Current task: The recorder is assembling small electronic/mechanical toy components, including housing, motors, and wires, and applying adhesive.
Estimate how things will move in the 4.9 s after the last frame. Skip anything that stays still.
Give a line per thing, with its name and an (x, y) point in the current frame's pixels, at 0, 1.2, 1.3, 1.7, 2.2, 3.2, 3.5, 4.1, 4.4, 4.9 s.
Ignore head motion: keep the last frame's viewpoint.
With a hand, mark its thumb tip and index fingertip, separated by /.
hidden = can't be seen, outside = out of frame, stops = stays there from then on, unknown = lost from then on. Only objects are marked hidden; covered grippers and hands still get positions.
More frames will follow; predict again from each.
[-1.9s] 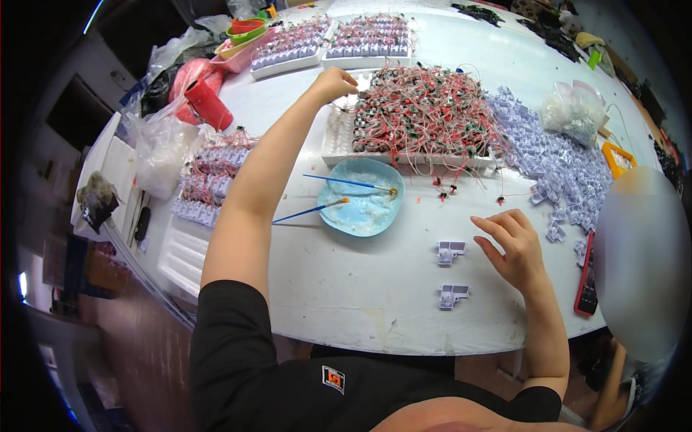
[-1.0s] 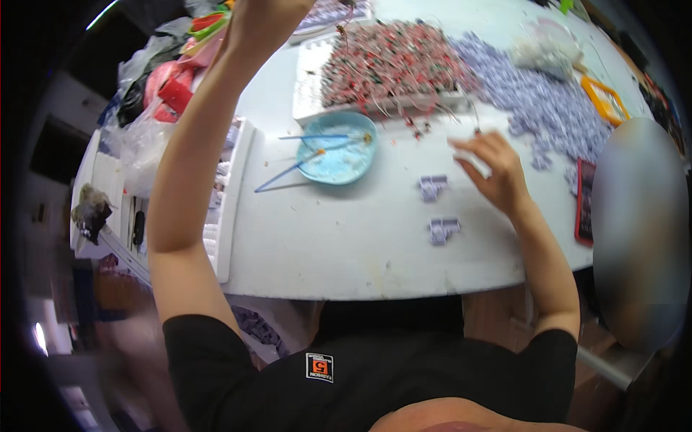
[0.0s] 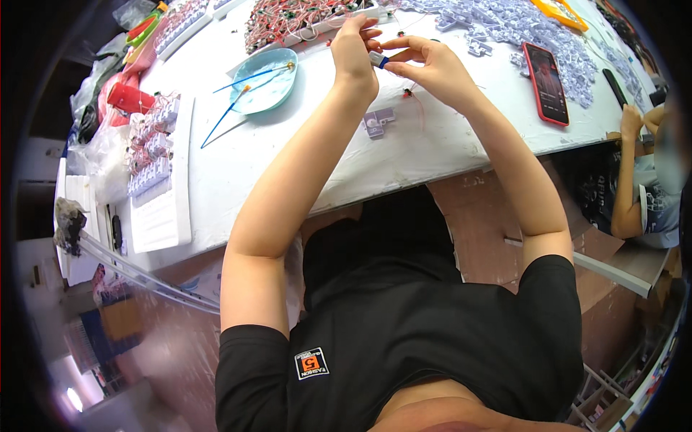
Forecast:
small silver motor with blue cap and wires: (378, 60) (389, 107) (389, 110) (377, 85) (366, 70) (367, 77) (363, 75) (363, 81) stops
left hand: (358, 18)/(375, 22) (371, 113)/(382, 97) (370, 111)/(380, 100) (359, 91)/(363, 81) (359, 83)/(358, 66) (357, 86)/(358, 73) (358, 88)/(356, 72) (361, 106)/(352, 85) (362, 107)/(352, 87) (361, 98)/(348, 77)
right hand: (385, 67)/(381, 49) (384, 65)/(376, 61) (388, 71)/(383, 68) (387, 97)/(374, 82) (376, 77)/(371, 57) (384, 75)/(368, 70) (374, 78)/(366, 68) (375, 85)/(368, 75) (381, 88)/(376, 81) (383, 54)/(375, 55)

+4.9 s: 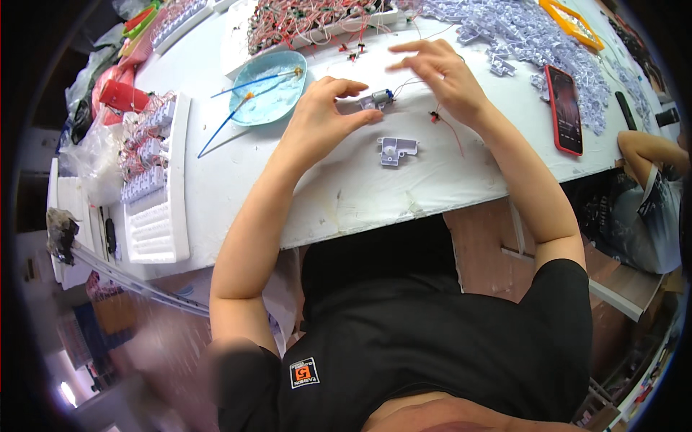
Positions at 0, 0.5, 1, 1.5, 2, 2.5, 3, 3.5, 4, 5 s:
left hand: (374, 113)/(361, 88) (366, 108)/(360, 77) (369, 117)/(365, 94) (369, 117)/(365, 93) (369, 117)/(363, 92) (197, 18)/(200, 14) (253, 18)/(252, 15) (261, 20)/(258, 22) (262, 20)/(253, 24) (246, 8)/(239, 7)
right hand: (404, 68)/(393, 67) (409, 93)/(395, 83) (402, 98)/(402, 96) (403, 99)/(400, 96) (407, 104)/(401, 91) (395, 104)/(388, 80) (405, 102)/(400, 79) (400, 107)/(396, 82) (403, 105)/(396, 84) unknown

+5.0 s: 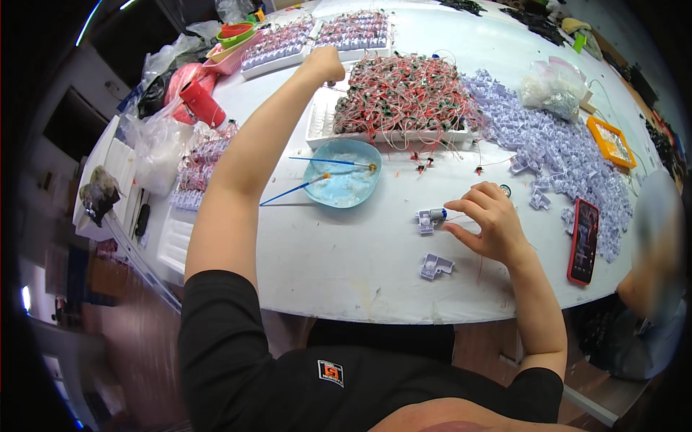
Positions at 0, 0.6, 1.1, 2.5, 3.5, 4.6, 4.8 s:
small silver motor with blue cap and wires: hidden (293, 9) (423, 240) (436, 241) (423, 277) (428, 287) (438, 283)
left hand: (336, 77)/(330, 73) (298, 14)/(287, 5) (419, 251)/(431, 226) (434, 271)/(441, 244) (418, 282)/(421, 268) (415, 294)/(424, 276) (420, 290)/(428, 269)

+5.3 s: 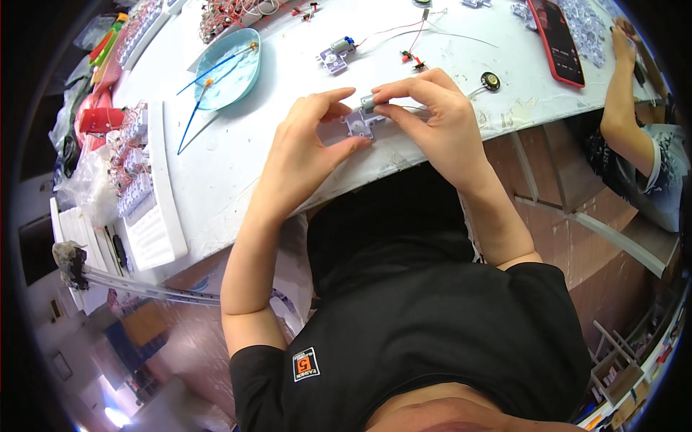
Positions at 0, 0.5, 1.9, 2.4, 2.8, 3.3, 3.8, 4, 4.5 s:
small silver motor with blue cap and wires: (371, 104) (367, 117) (372, 117) (335, 132) stops
lavender plastic gearbox housing: (360, 123) (360, 130) (362, 131) (324, 145) stops
blue-handled glue brush: (192, 114) (192, 114) (192, 114) (192, 114) (196, 111) (113, 113) (184, 76) (183, 73) (188, 79)
left hand: (361, 141)/(352, 92) (362, 147)/(350, 96) (197, 152)/(205, 144) (176, 145)/(184, 144) (185, 131)/(181, 124) (90, 141)/(99, 111) (174, 50)/(188, 67) (174, 51)/(186, 66) (178, 54)/(191, 70)
right hand: (383, 111)/(382, 97) (384, 120)/(377, 111) (389, 122)/(375, 110) (356, 135)/(341, 125) (359, 135)/(342, 121) unknown

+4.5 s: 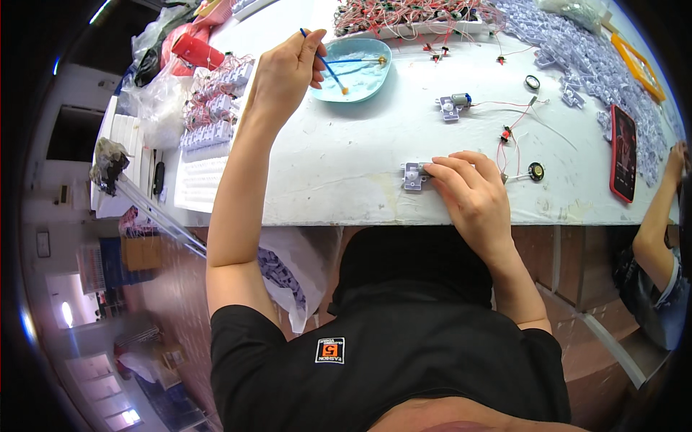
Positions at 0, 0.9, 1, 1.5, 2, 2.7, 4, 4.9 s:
blue-handled glue brush: (324, 62) (408, 161) (419, 165) (423, 164) (414, 161) (424, 180) (416, 197) (403, 173)
left hand: (321, 33)/(322, 54) (340, 128)/(360, 134) (358, 136)/(372, 144) (377, 140)/(377, 144) (377, 134)/(382, 131) (419, 170)/(401, 166) (421, 196)/(411, 185) (370, 161)/(371, 162)
right hand: (443, 182)/(435, 166) (439, 180)/(443, 174) (437, 182)/(442, 175) (437, 181)/(439, 173) (439, 182)/(442, 174) (439, 182)/(440, 173) (439, 180)/(444, 175) (439, 180)/(445, 177)

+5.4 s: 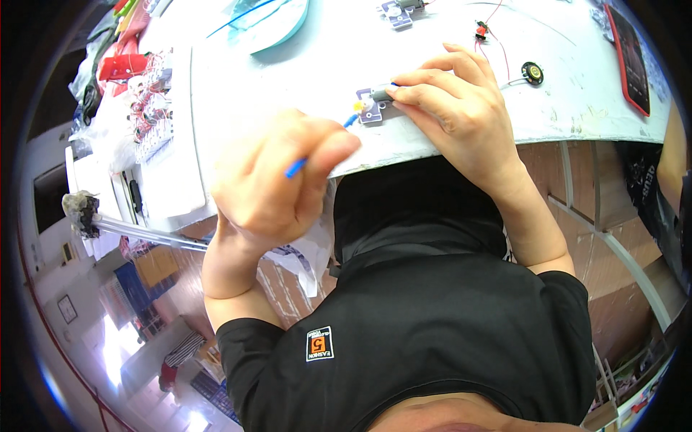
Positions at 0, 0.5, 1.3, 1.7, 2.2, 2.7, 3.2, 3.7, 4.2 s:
small silver motor with blue cap and wires: (411, 3) (411, 3) (411, 3) outside (389, 19) stops
lavender plastic gearbox housing: (397, 15) (397, 15) (397, 15) (395, 13) (368, 35) stops
blue-handled glue brush: (328, 138) (325, 137) (210, 17) outside (309, 3) (308, 5) (294, 17) (289, 10) (337, 15)
left hand: (344, 133)/(332, 135) (337, 128)/(327, 129) outside/(205, 11) outside outside outside outside outside outside/(349, 0)
right hand: (406, 105)/(403, 94) (405, 103)/(400, 93) (410, 100)/(403, 87) outside (396, 34)/(392, 19) stops

